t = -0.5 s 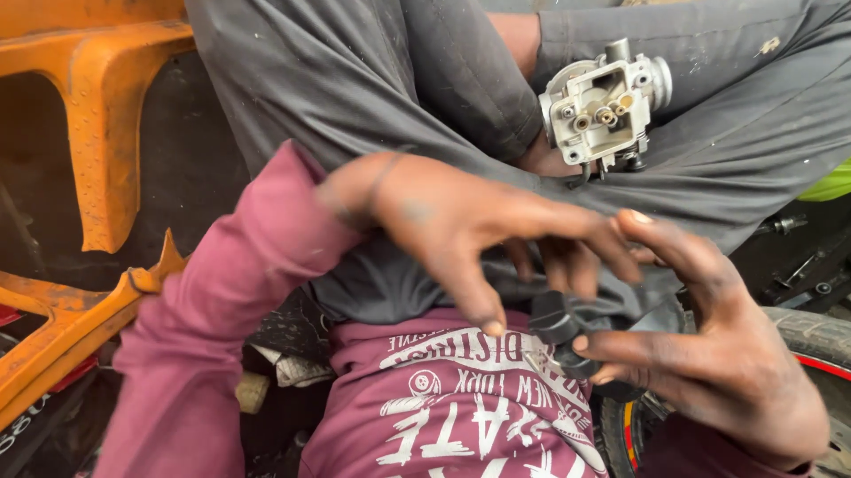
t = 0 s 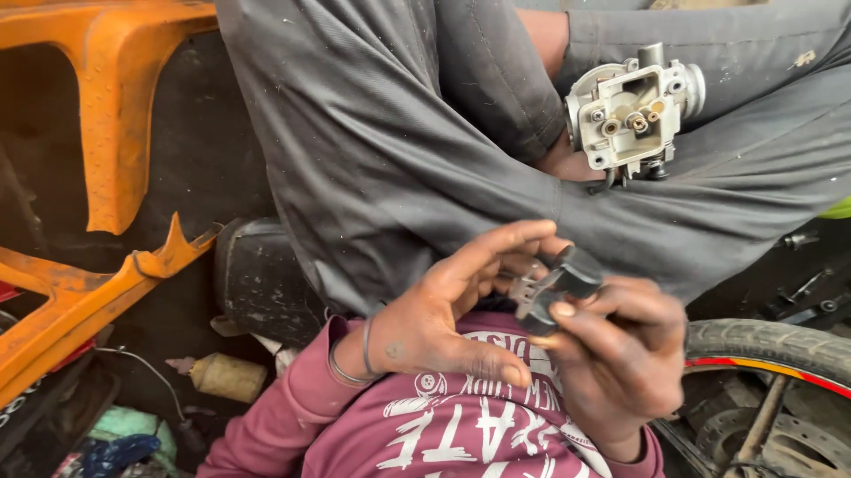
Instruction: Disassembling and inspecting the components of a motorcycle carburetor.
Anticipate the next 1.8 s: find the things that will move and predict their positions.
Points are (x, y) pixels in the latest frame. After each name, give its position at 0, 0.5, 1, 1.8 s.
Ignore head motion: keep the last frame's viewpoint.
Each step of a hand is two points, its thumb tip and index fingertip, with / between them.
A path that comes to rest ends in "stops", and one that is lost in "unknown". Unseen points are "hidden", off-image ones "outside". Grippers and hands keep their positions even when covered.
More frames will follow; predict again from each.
silver carburetor body: (630, 117) (630, 117) (656, 130) (700, 126)
black carburetor float: (556, 291) (707, 294) (710, 318) (762, 263)
left hand: (521, 387)/(543, 232) (579, 149)/(713, 102) (551, 141)/(662, 78) (656, 159)/(569, 130)
right hand: (530, 332)/(564, 308) (682, 341)/(710, 318) (689, 362)/(702, 342) (734, 301)/(754, 284)

